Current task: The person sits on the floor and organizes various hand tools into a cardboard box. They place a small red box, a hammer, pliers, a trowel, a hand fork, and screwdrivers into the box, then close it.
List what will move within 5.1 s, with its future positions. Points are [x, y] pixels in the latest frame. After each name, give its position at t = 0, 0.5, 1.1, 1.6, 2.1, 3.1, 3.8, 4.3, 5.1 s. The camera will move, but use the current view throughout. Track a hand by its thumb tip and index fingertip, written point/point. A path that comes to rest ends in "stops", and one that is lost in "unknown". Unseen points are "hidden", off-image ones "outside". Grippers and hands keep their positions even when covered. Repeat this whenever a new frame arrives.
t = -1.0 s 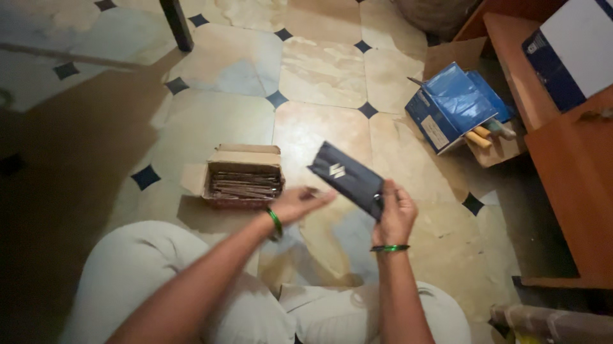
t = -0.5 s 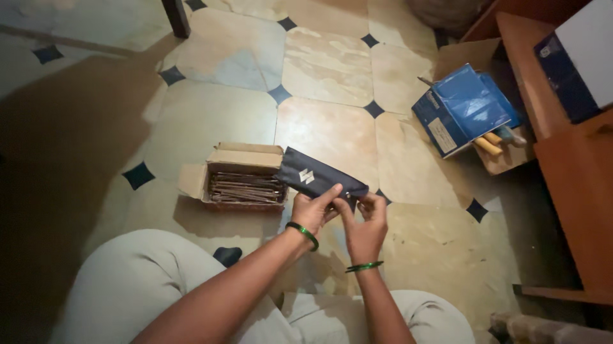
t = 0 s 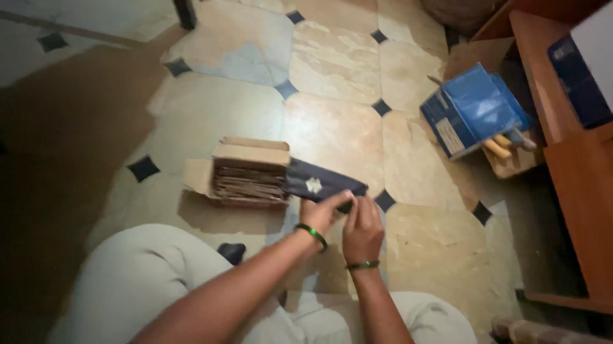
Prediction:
dark tool pouch with Suzuki logo: [326, 186] [326, 186] [330, 189] [330, 191] [332, 189] [325, 179] [327, 186] [325, 185] [337, 180]
left hand: [352, 201]/[348, 200] [348, 195]/[343, 189] [349, 195]/[342, 189] [350, 197]/[345, 191] [348, 193]/[345, 190] [336, 178]/[325, 173] [338, 185]/[330, 180] [337, 182]/[327, 179] [348, 180]/[345, 184]
right hand: [356, 206]/[356, 202] [356, 203]/[360, 197] [360, 201]/[358, 202] [364, 204]/[361, 206] [380, 202]/[374, 206] [354, 208]/[353, 201] [354, 213]/[350, 210] [354, 211]/[354, 199] [360, 207]/[361, 194]

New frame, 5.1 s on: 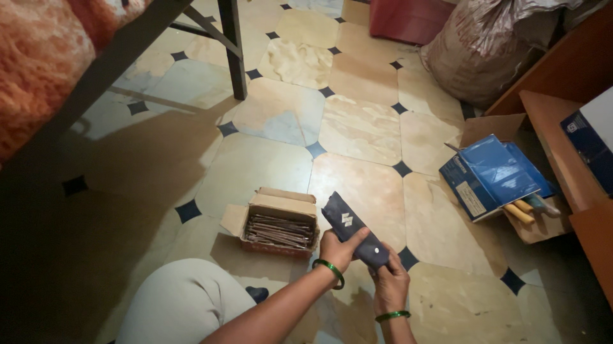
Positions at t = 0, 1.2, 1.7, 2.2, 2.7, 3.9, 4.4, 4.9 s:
dark tool pouch with Suzuki logo: [355, 230] [349, 236] [358, 255] [359, 260] [356, 242] [352, 237] stops
silver tubular socket wrench: hidden [409, 253] [474, 285] [450, 278] [453, 284] stops
left hand: [365, 230]/[362, 234] [349, 225]/[342, 224] [363, 244]/[360, 245] [363, 253]/[360, 255] [363, 237]/[353, 234] [363, 239]/[357, 234] [365, 243]/[360, 236] [369, 243]/[364, 238]
right hand: [377, 259]/[378, 246] [439, 263]/[431, 255] [475, 281]/[477, 272] [447, 278]/[453, 271] [395, 272]/[395, 265] [378, 267]/[373, 264] [381, 266]/[377, 263] [383, 263]/[381, 260]

